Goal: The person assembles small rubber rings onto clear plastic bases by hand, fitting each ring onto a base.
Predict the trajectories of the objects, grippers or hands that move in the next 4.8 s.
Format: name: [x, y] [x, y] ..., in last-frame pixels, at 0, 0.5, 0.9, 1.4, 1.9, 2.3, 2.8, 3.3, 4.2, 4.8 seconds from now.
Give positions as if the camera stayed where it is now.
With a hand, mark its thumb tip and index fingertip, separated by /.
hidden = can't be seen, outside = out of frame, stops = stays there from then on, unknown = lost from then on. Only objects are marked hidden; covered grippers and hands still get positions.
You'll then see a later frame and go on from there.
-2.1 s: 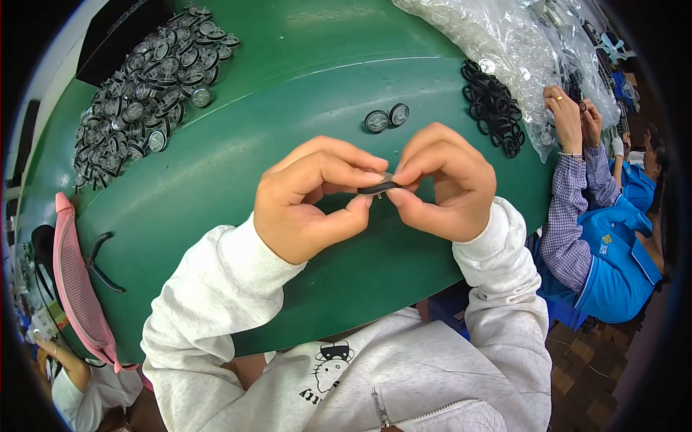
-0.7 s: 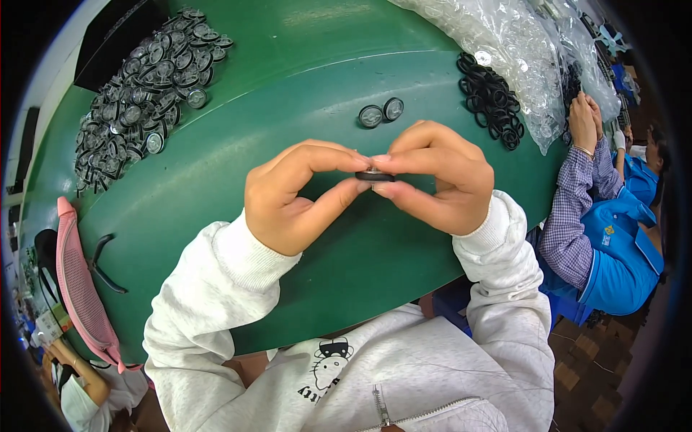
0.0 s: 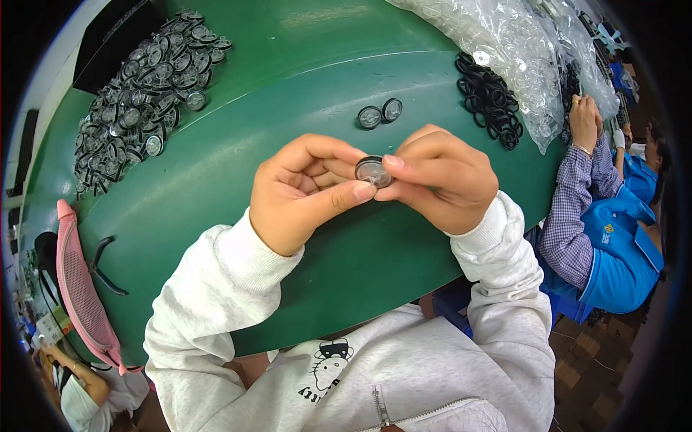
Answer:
clear plastic wheel with black ring: [373, 173] [363, 158] [345, 124] stops
clear plastic base: hidden hidden hidden hidden [453, 73] [347, 166] [349, 166] [343, 139] [360, 156] [371, 173]
black rubber ring: hidden hidden hidden hidden hidden hidden [428, 120] [369, 150] [361, 159] [371, 176]
left hand: [363, 200]/[357, 160] [346, 172]/[351, 153] [333, 140]/[339, 118] [338, 143]/[334, 112] [340, 163]/[333, 129] [346, 190]/[342, 155] [348, 191]/[344, 148] [347, 176]/[343, 122] [347, 180]/[359, 149] [351, 191]/[365, 173]
right hand: [381, 193]/[382, 174] [388, 171]/[382, 163] [413, 153]/[413, 140] [521, 60]/[520, 58] [461, 85]/[458, 77] [428, 116]/[430, 106] [435, 119]/[432, 104] [380, 159]/[380, 137] [377, 168]/[371, 146] [370, 191]/[366, 163]

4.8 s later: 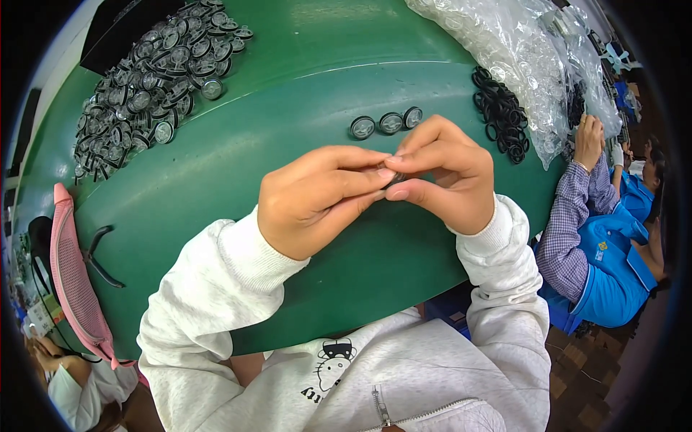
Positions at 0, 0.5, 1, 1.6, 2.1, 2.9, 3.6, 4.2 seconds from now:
clear plastic base: [391, 178] [399, 200] [389, 176] [398, 205] [390, 185] [381, 169] [380, 147] [380, 147]
black rubber ring: [391, 181] [399, 201] [389, 183] [398, 201] [390, 181] [381, 169] [380, 147] [380, 147]
left hand: [369, 195]/[387, 178] [377, 218]/[395, 201] [369, 188]/[377, 175] [381, 215]/[386, 193] [373, 196]/[372, 175] [364, 186]/[366, 173] [353, 160]/[350, 145] [352, 162]/[353, 149]
right hand: [389, 196]/[389, 168] [403, 213]/[409, 193] [394, 187]/[395, 172] [401, 212]/[404, 190] [390, 199]/[391, 180] [406, 183]/[413, 165] [526, 71]/[528, 73] [530, 70]/[535, 68]

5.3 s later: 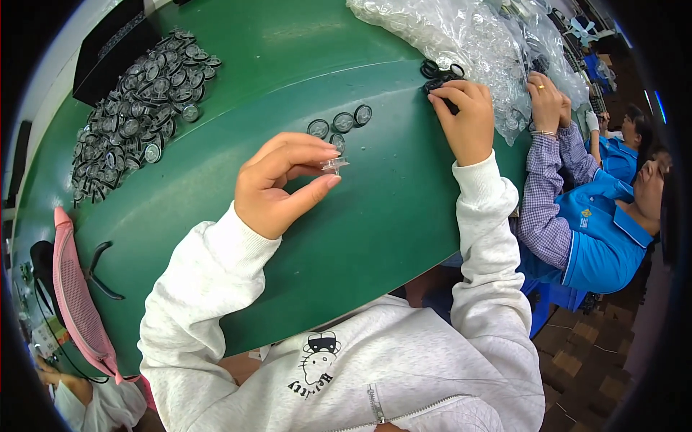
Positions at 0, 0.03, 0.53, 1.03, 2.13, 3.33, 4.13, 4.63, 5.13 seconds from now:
clear plastic base: [335, 165] [335, 166] [337, 164] [320, 145] [342, 161] [356, 183] [349, 175] [345, 170] [352, 177]
black rubber ring: hidden hidden [442, 95] [351, 152] [345, 165] [355, 181] [350, 176] [345, 167] [352, 173]
black rubber ring: hidden hidden [412, 98] [399, 119] stops
left hand: [332, 185]/[334, 158] [331, 185]/[334, 159] [331, 184]/[334, 158] [324, 167]/[317, 135] [331, 186]/[339, 151] [336, 194]/[354, 170] [334, 190]/[344, 167] [336, 189]/[341, 164] [336, 197]/[336, 172]
right hand: [436, 98]/[438, 92] [436, 98]/[438, 91] [442, 96]/[443, 92] [355, 156]/[350, 135] [358, 175]/[353, 156] [360, 193]/[358, 174] [360, 187]/[355, 168] [364, 181]/[362, 161] [356, 194]/[355, 168]

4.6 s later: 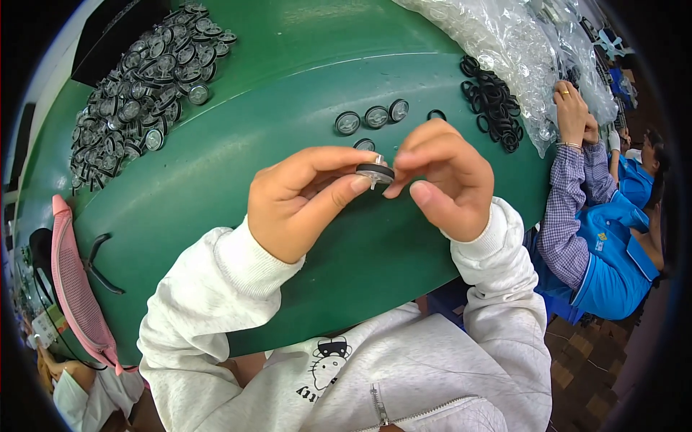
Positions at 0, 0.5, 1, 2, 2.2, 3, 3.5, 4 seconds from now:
clear plastic base: [375, 174] [383, 184] [398, 196] [408, 173] [407, 173] [404, 174] [386, 186] [384, 186]
black rubber ring: [375, 171] [383, 179] [395, 193] [408, 173] [407, 173] [404, 174] [386, 189] [384, 188]
clear plastic wheel with black ring: hidden hidden hidden [214, 52] [211, 55] [318, 152] [347, 191] [345, 191]
left hand: [363, 194]/[372, 167] [363, 204]/[366, 176] [374, 224]/[381, 185] [216, 60]/[202, 48] [214, 59]/[203, 45] [306, 156]/[310, 110] [339, 210]/[343, 183] [340, 212]/[340, 190]
right hand: [396, 189]/[398, 168] [385, 201]/[389, 174] [410, 203]/[395, 176] [417, 173]/[401, 147] unknown

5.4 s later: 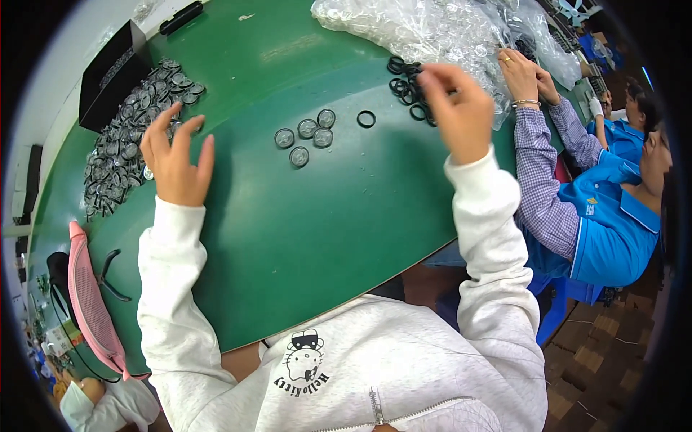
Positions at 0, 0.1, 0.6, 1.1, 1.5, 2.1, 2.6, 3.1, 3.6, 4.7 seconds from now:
black rubber ring: [365, 119] [365, 119] [365, 119] [365, 119] [376, 121] [310, 152] [300, 158] [298, 163] [297, 173] [295, 185]
clear plastic base: hidden hidden [453, 57] [301, 181] [294, 187] [282, 167] [279, 162] [292, 162] [295, 171] [297, 181]
left hand: [210, 139]/[203, 120] [251, 155]/[249, 135] [291, 190]/[294, 169] [302, 199]/[296, 166] [304, 203]/[299, 172] [290, 191]/[285, 151] [273, 177]/[280, 145] [288, 181]/[293, 153] [294, 192]/[299, 159] [293, 197]/[301, 161]
right hand: [424, 85]/[425, 72] [459, 65]/[460, 60] [448, 64]/[450, 63] [338, 157]/[336, 146] [385, 122]/[385, 110] [311, 158]/[303, 138] [308, 166]/[297, 148] [308, 184]/[301, 178] [314, 180]/[307, 166] [312, 186]/[305, 179]

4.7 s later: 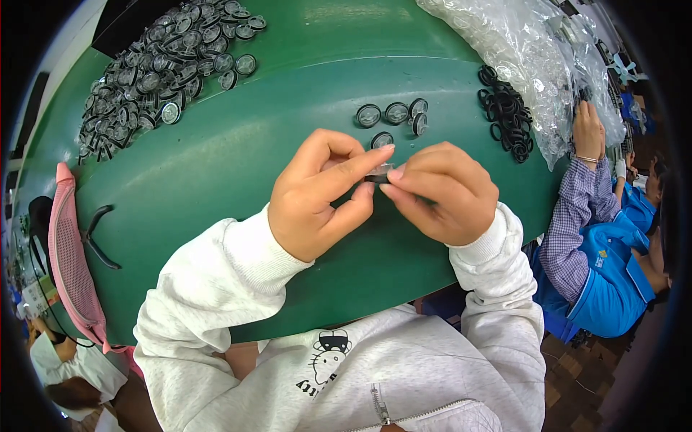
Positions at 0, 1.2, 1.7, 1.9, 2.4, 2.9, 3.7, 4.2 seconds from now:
black rubber ring: [376, 178] [383, 186] [389, 178] [388, 182] [386, 180] [382, 189] [379, 174] [401, 185]
clear plastic base: [377, 173] [383, 188] [388, 181] [388, 185] [386, 179] [382, 188] [379, 174] [401, 183]
left hand: [363, 189]/[392, 153] [358, 196]/[390, 173] [361, 192]/[385, 174] [367, 194]/[383, 174] [374, 196]/[379, 158] [361, 206]/[370, 178] [369, 190]/[380, 158] [376, 194]/[388, 176]
right hand: [390, 183]/[394, 176] [389, 200]/[397, 184] [394, 192]/[400, 176] [395, 193]/[400, 175] [393, 193]/[396, 176] [392, 197]/[391, 185] [388, 191]/[386, 169] [413, 187]/[414, 176]

